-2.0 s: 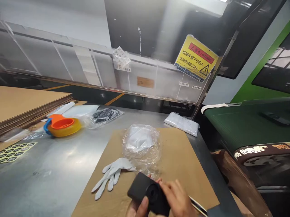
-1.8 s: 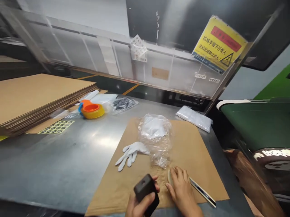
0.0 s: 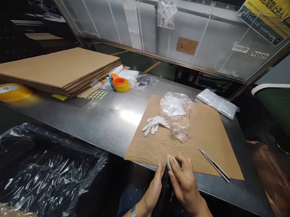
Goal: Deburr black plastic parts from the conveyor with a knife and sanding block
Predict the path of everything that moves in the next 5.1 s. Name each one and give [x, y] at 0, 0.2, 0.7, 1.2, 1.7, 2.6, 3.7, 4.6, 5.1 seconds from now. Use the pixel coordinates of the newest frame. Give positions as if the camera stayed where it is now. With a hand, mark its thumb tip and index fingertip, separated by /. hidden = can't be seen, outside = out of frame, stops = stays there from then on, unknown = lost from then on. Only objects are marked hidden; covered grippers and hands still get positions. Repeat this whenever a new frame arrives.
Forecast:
black plastic part: [165, 186] [161, 181] [159, 176] [159, 165] [154, 162] [149, 164] [148, 163] [143, 165] [141, 166]
beige sanding block: [170, 163] [160, 185] [164, 190] [180, 173] [196, 154] stops
deburring knife: [215, 165] [215, 165] [215, 165] [215, 165] [212, 162] [168, 204] [165, 208] [164, 208] [162, 209]
left hand: [161, 162]/[172, 160] [159, 159]/[169, 157] [159, 153]/[168, 153] [157, 154]/[159, 153] [156, 155]/[157, 153] [139, 153]/[156, 154] [138, 156]/[154, 157] [128, 161]/[148, 156] [126, 165]/[144, 156]
right hand: [171, 179]/[166, 163] [167, 190]/[159, 176] [166, 204]/[161, 186] [183, 182]/[178, 174] [209, 160]/[210, 160] [163, 200]/outside [159, 201]/outside [166, 201]/[161, 190] [166, 201]/[159, 191]

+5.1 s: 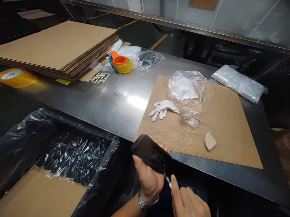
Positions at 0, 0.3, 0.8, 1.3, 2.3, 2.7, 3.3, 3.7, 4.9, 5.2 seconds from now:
black plastic part: [151, 154] [155, 152] [160, 153] [161, 154] [163, 156] [165, 156] [165, 151] [171, 155] [182, 179] [176, 165]
deburring knife: [174, 192] [180, 187] [194, 183] [195, 186] [198, 186] [199, 187] [192, 199] [225, 144] [227, 145] [227, 145]
left hand: [134, 152]/[154, 143] [141, 146]/[160, 143] [150, 143]/[166, 145] [149, 142]/[168, 146] [156, 141]/[170, 149] [158, 141]/[171, 150] [156, 139]/[172, 145] [165, 142]/[178, 148] [180, 157]/[188, 160] [172, 151]/[181, 158]
right hand: [179, 187]/[171, 177] [186, 186]/[178, 171] [187, 182]/[185, 166] [188, 185]/[185, 168] [191, 180]/[190, 182] [191, 181]/[188, 176] [185, 181]/[182, 204] [222, 138]/[219, 135] [191, 152]/[185, 150] [190, 159]/[190, 146]

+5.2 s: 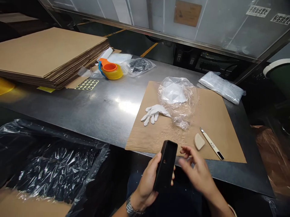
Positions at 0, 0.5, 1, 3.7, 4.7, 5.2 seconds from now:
black plastic part: [166, 166] [170, 173] [168, 171] [172, 140] stops
small clear plastic bag: hidden hidden hidden [177, 94] [174, 140] [168, 137]
left hand: [162, 153]/[171, 159] [167, 157]/[174, 160] [165, 154]/[177, 161] [163, 127]/[162, 117] [176, 141]/[173, 145] [157, 143]/[165, 136]
right hand: [179, 159]/[180, 147] [176, 155]/[176, 162] [178, 155]/[175, 146] [177, 96]/[176, 100] [174, 143]/[179, 149] [170, 147]/[171, 148]

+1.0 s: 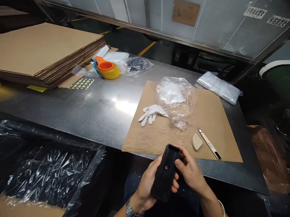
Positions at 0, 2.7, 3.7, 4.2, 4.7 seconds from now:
black plastic part: [166, 172] [171, 141] [171, 141] [171, 141] [173, 156]
small clear plastic bag: hidden [175, 95] [173, 142] [166, 138] [154, 139]
left hand: [163, 156]/[175, 162] [161, 128]/[160, 118] [174, 143]/[171, 146] [155, 144]/[163, 138] [150, 145]/[152, 141]
right hand: [176, 157]/[173, 147] [175, 96]/[174, 100] [172, 144]/[178, 150] [169, 149]/[169, 149] [177, 160]/[175, 164]

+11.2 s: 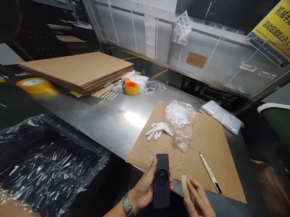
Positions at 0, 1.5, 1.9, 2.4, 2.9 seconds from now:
black plastic part: [161, 180] [153, 178] [159, 186] [164, 193] [164, 196]
beige sanding block: [186, 189] [167, 197] [187, 167] [188, 164] [188, 164]
left hand: [160, 158]/[173, 166] [154, 158]/[161, 160] [167, 175]/[166, 172] [170, 194]/[173, 187] [170, 196]/[173, 191]
right hand: [186, 197]/[185, 181] [171, 206]/[165, 204] [183, 166]/[183, 156] [174, 183]/[171, 178] [174, 185]/[172, 181]

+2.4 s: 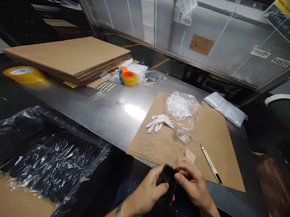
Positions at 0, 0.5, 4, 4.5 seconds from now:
black plastic part: [166, 186] [165, 188] [131, 166] [140, 162]
deburring knife: [211, 163] [211, 163] hidden [162, 196]
left hand: [172, 186]/[175, 180] [171, 188]/[175, 183] [116, 162]/[119, 143] [130, 152]/[144, 146]

